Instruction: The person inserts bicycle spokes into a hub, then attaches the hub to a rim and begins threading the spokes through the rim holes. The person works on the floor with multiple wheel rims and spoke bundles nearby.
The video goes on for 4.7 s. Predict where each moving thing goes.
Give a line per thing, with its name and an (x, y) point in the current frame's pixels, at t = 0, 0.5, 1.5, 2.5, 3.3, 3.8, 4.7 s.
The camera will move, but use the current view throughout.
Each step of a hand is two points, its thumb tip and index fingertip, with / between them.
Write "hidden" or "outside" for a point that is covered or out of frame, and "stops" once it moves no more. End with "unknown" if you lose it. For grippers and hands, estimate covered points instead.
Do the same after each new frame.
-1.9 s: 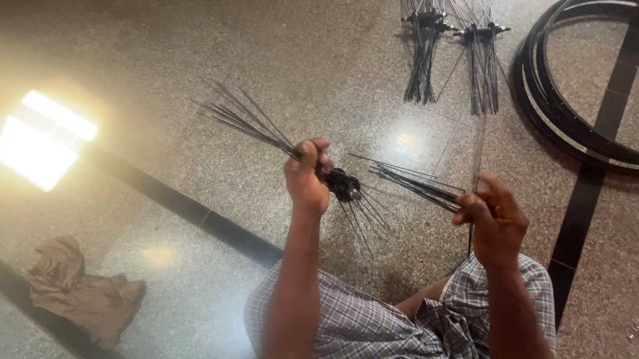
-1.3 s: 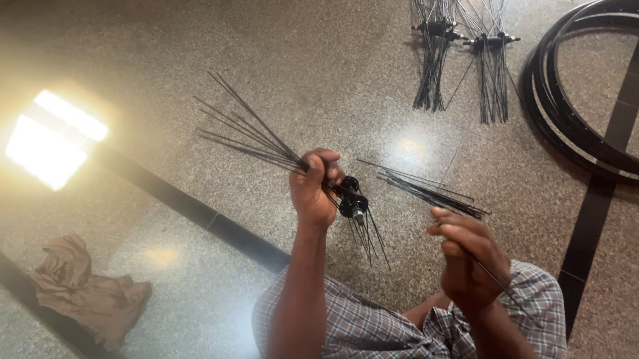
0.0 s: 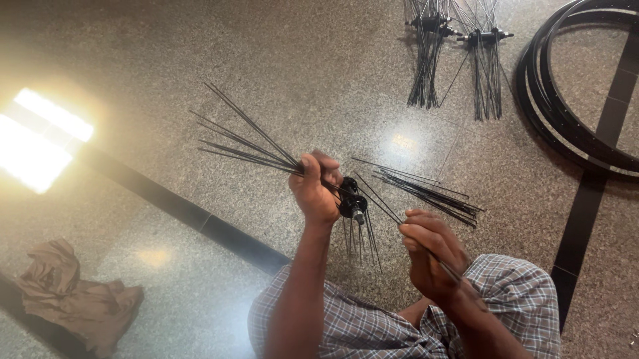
black wheel hub with spokes: (350, 199) (343, 193) (349, 197) (342, 187) (333, 178) (330, 180) (338, 183)
few black spokes: (417, 237) (418, 198) (375, 202) hidden hidden hidden hidden
few black spokes: hidden hidden hidden hidden (453, 216) (454, 188) (510, 206)
left hand: (303, 159)/(330, 169) (283, 152)/(309, 156) (292, 151)/(319, 155) (291, 144)/(315, 142) (274, 143)/(299, 140) (264, 146)/(292, 138) (270, 150)/(298, 142)
right hand: (408, 236)/(403, 229) (423, 208)/(416, 200) (374, 208)/(371, 192) (424, 193)/(421, 193) (455, 190)/(454, 183) (462, 193)/(448, 186) (542, 212)/(513, 202)

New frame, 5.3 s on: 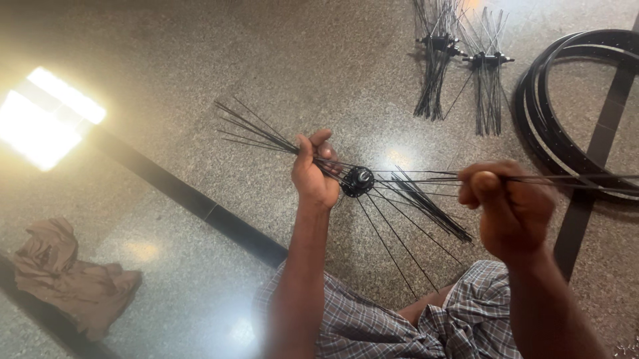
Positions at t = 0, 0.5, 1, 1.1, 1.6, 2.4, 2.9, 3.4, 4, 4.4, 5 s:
few black spokes: (514, 179) (508, 167) (417, 169) (410, 180) (509, 162) (448, 191) (445, 196) (432, 185) hidden hidden hidden
left hand: (297, 137)/(326, 134) (298, 137)/(326, 135) (298, 138)/(325, 136) (297, 138)/(325, 134) (289, 141)/(316, 133) (294, 143)/(323, 134) (296, 142)/(325, 134) (297, 143)/(326, 135) (300, 144)/(330, 137) (326, 134)/(353, 138) (303, 142)/(336, 145)
right hand: (490, 176)/(466, 182) (485, 165)/(463, 170) (423, 163)/(433, 180) (413, 175)/(422, 183) (482, 162)/(468, 167) (414, 188)/(401, 184) (410, 190)/(397, 188) (396, 180)/(392, 176) (459, 165)/(456, 165) (431, 213)/(429, 203) (451, 194)/(448, 187)

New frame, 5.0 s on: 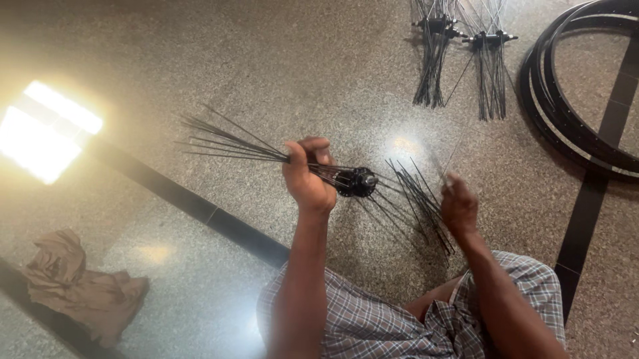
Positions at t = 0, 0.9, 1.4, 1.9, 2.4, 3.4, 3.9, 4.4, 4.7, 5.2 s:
black wheel hub with spokes: (355, 182) (356, 171) (357, 169) (361, 172) (362, 174) (370, 175) (371, 175) (368, 172) stops
few black spokes: (445, 179) (576, 226) (516, 265) (468, 242) (461, 233) (453, 230) (458, 229) (436, 254) (450, 187) (443, 175)
right hand: (449, 183)/(446, 176) (594, 239)/(556, 219) (499, 259)/(483, 240) (438, 229)/(429, 227) (435, 221)/(427, 219) (432, 221)/(421, 217) (432, 220)/(423, 212) (407, 235)/(403, 228) (413, 177)/(408, 181) (398, 184)/(395, 178)

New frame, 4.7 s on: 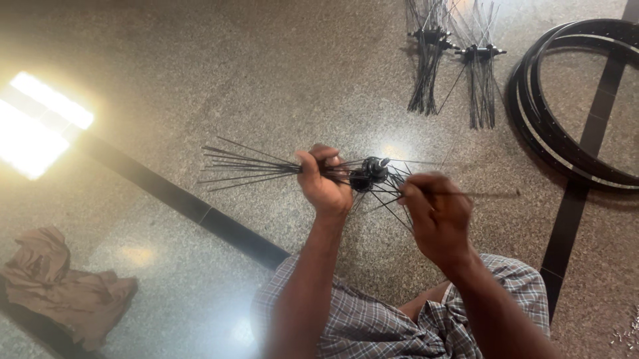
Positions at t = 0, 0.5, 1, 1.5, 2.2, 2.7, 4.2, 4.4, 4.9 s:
few black spokes: (449, 194) (441, 183) (412, 174) (397, 192) (441, 209) (423, 205) hidden hidden hidden
left hand: (297, 156)/(327, 158) (292, 157)/(321, 157) (296, 161)/(324, 159) (287, 158)/(322, 153) (285, 165)/(323, 163) (285, 164)/(327, 163) (282, 163)/(319, 160) (279, 162)/(318, 158) (274, 161)/(316, 159)
right hand: (414, 184)/(408, 187) (398, 190)/(394, 183) (384, 183)/(385, 192) (372, 201)/(385, 190) (425, 207)/(428, 197) (396, 199)/(401, 185) (410, 212)/(421, 200) (418, 210)/(418, 203) (458, 193)/(455, 195)

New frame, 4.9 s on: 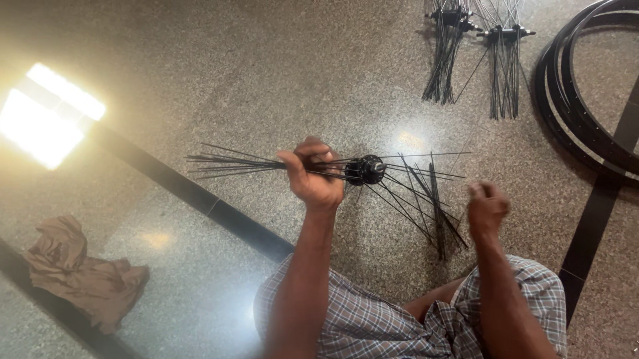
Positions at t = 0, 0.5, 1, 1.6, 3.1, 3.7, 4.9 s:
black wheel hub with spokes: (364, 170) (378, 184) (381, 187) (372, 177) (374, 185) (373, 185) (365, 184)
single black spoke: (479, 189) (532, 237) (464, 204) (463, 196) (495, 208) (458, 195) hidden
left hand: (278, 157)/(321, 154) (302, 162)/(343, 165) (306, 165)/(350, 167) (288, 159)/(326, 157) (297, 164)/(340, 166) (297, 164)/(340, 166) (293, 172)/(337, 170)
right hand: (474, 186)/(471, 189) (525, 244)/(548, 224) (454, 203)/(461, 193) (496, 214)/(506, 209) (414, 183)/(399, 201) (402, 180)/(396, 189) (443, 193)/(452, 187)

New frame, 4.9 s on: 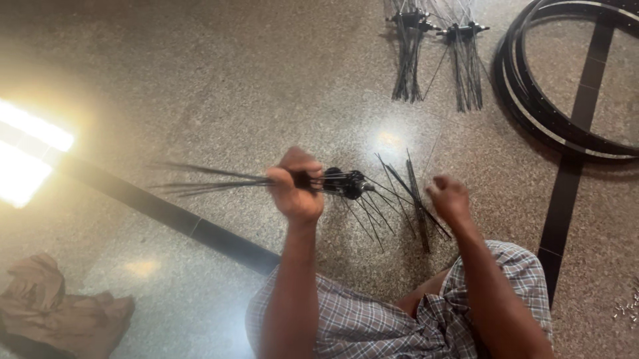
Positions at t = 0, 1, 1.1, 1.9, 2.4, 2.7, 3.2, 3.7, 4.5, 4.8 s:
bundle of loose black spokes: (416, 197) (428, 181) (438, 175) (490, 159) (494, 177) (500, 204) (471, 218) (475, 212) (469, 199) (462, 196)
left hand: (270, 178)/(315, 171) (250, 167)/(295, 167) (251, 166)/(297, 166) (250, 167)/(295, 167) (255, 168)/(299, 168) (256, 167)/(300, 166) stops
right hand: (423, 185)/(431, 177) (424, 176)/(423, 176) (435, 170)/(429, 173) (482, 164)/(489, 153) (503, 180)/(479, 161) (509, 217)/(492, 197) (473, 222)/(459, 208) (479, 215)/(465, 201) (461, 196)/(455, 188) (448, 192)/(444, 183)

